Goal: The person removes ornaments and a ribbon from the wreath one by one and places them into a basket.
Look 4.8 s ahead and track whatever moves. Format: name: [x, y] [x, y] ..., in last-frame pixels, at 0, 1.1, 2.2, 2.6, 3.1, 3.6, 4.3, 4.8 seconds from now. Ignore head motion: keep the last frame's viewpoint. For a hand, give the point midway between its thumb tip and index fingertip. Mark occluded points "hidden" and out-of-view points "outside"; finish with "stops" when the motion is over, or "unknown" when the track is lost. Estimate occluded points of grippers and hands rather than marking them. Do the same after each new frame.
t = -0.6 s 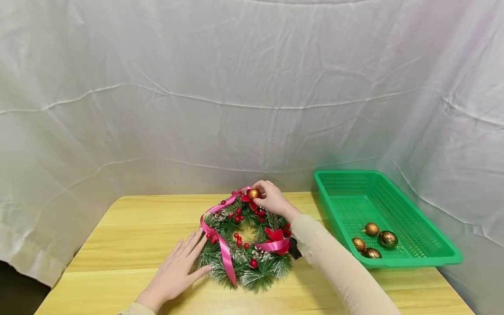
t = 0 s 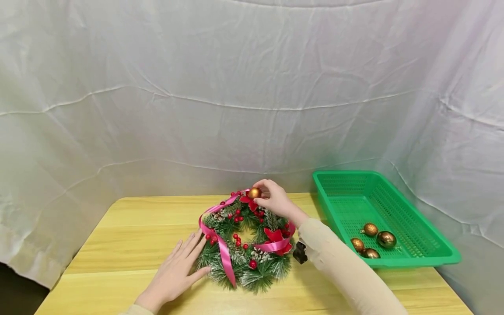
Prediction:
small matte gold ball ornament: [255, 193] [291, 206] [345, 217] [356, 218] [364, 223] [366, 227] [371, 222] [375, 218]
right hand: [255, 194] [291, 206] [346, 215] [356, 217] [363, 221] [365, 225] [360, 221] [324, 207]

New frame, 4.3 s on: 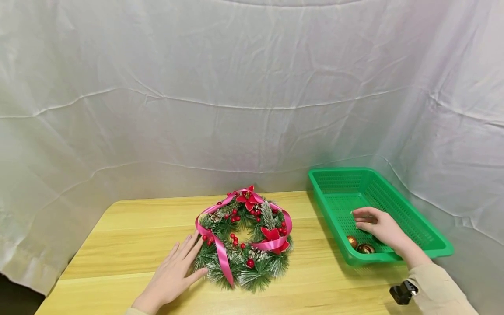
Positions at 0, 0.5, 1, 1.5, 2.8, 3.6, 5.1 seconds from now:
pink satin ribbon: [244, 191] [244, 191] [244, 191] [244, 191] [243, 201] [230, 231] [227, 227]
right hand: [355, 217] [320, 204] [279, 197] [275, 204] [275, 199] [222, 236] [227, 231]

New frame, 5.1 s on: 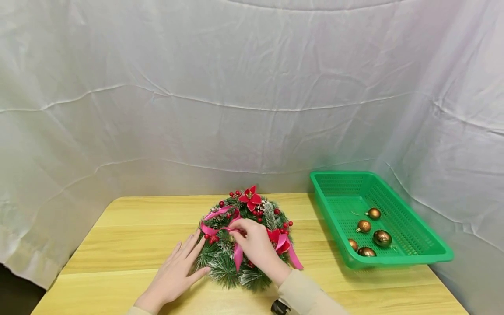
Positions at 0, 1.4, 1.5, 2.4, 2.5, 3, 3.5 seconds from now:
pink satin ribbon: [229, 227] [308, 180] [313, 177] [378, 167] [379, 172] [367, 202] [359, 224]
right hand: [230, 230] [310, 177] [315, 173] [382, 157] [384, 162] [369, 193] [357, 215]

